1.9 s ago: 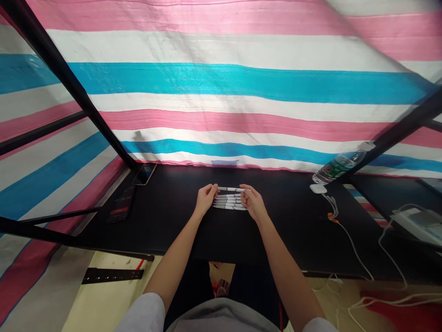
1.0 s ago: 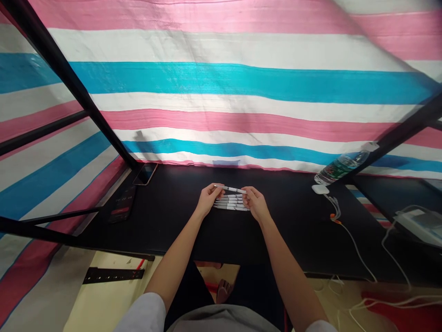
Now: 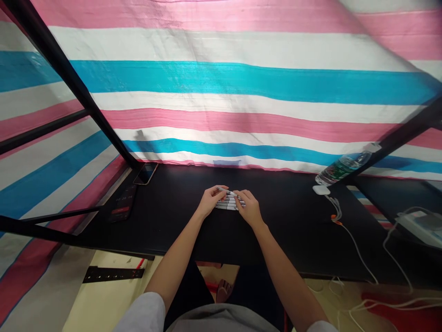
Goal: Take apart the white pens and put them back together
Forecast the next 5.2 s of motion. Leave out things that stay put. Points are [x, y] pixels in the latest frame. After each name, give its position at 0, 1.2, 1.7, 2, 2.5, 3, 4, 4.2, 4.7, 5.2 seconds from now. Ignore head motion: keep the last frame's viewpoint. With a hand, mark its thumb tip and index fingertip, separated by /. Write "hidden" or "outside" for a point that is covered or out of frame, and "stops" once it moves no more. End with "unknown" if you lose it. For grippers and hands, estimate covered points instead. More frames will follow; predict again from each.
white pen: [233, 193] [237, 195] [238, 196] [248, 188] [253, 190] [250, 191] [243, 192] [239, 196] stops
left hand: [227, 191]/[228, 189] [224, 188]/[224, 186] [223, 187]/[223, 187] [212, 180]/[210, 182] [214, 181]/[212, 183] [214, 181]/[212, 183] [223, 187]/[222, 188] [227, 190]/[225, 192] [220, 184]/[220, 186] [216, 182]/[218, 182]
right hand: [236, 196]/[231, 192] [237, 197]/[230, 189] [237, 197]/[230, 188] [246, 191]/[244, 182] [256, 184]/[251, 181] [249, 188]/[248, 184] [237, 196]/[240, 185] [234, 198]/[232, 194] stops

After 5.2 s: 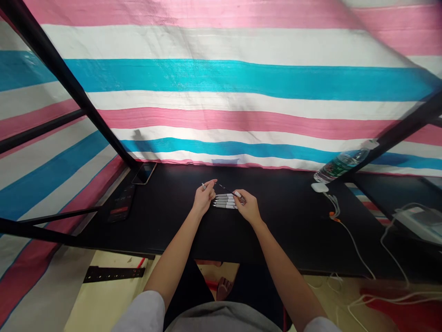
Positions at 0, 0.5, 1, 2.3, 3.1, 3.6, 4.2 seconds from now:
left hand: [215, 181]/[217, 181] [218, 183]/[220, 184] [214, 179]/[221, 182] [217, 183]/[217, 187] [216, 183]/[217, 183] [221, 189]/[217, 188] [218, 184]/[217, 183]

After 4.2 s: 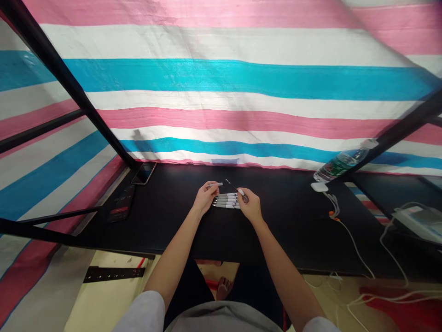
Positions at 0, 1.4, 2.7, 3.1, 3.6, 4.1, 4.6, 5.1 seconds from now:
white pen: [241, 192] [240, 191] [234, 192] [230, 191] stops

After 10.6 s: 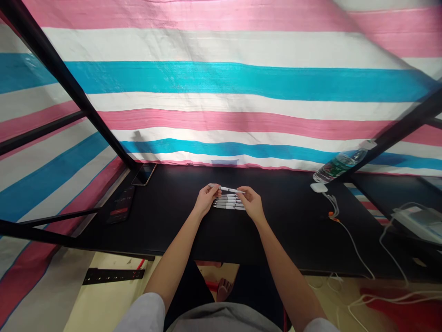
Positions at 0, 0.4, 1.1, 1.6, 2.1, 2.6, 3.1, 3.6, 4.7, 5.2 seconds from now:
white pen: [227, 189] [234, 191] [244, 189] [245, 189] [243, 189] [233, 187] [228, 193] [230, 192] [232, 181] [229, 182]
white pen: [229, 207] [229, 207] [229, 207] [229, 207] [229, 207] [229, 207] [229, 207] [231, 206] [233, 195] [230, 195]
bunch of white pens: [229, 200] [229, 200] [229, 200] [229, 200] [229, 200] [229, 200] [229, 200] [231, 199] [233, 188] [230, 188]
left hand: [219, 185]/[221, 187] [225, 190]/[227, 196] [210, 180]/[216, 185] [213, 181]/[218, 187] [226, 191]/[227, 188] [220, 189]/[219, 188] [217, 191]/[220, 193] [227, 210]/[228, 192] [224, 197]/[226, 185] [214, 195]/[216, 192]
right hand: [238, 192]/[238, 190] [247, 187]/[239, 188] [264, 183]/[256, 189] [264, 183]/[256, 189] [260, 183]/[249, 185] [245, 189]/[243, 182] [235, 195]/[235, 187] [232, 209]/[234, 190] [237, 195]/[239, 182] [247, 194]/[245, 196]

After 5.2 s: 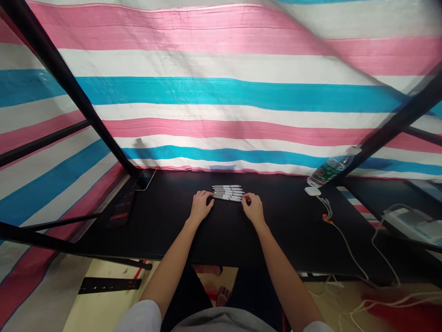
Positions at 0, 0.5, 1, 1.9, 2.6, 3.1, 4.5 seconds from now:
left hand: [213, 199]/[214, 196] [221, 203]/[221, 204] [220, 198]/[219, 206] [221, 199]/[221, 196] [221, 199]/[220, 198] stops
right hand: [244, 198]/[243, 200] [237, 200]/[238, 204] [233, 205]/[231, 205] [235, 203]/[232, 201] stops

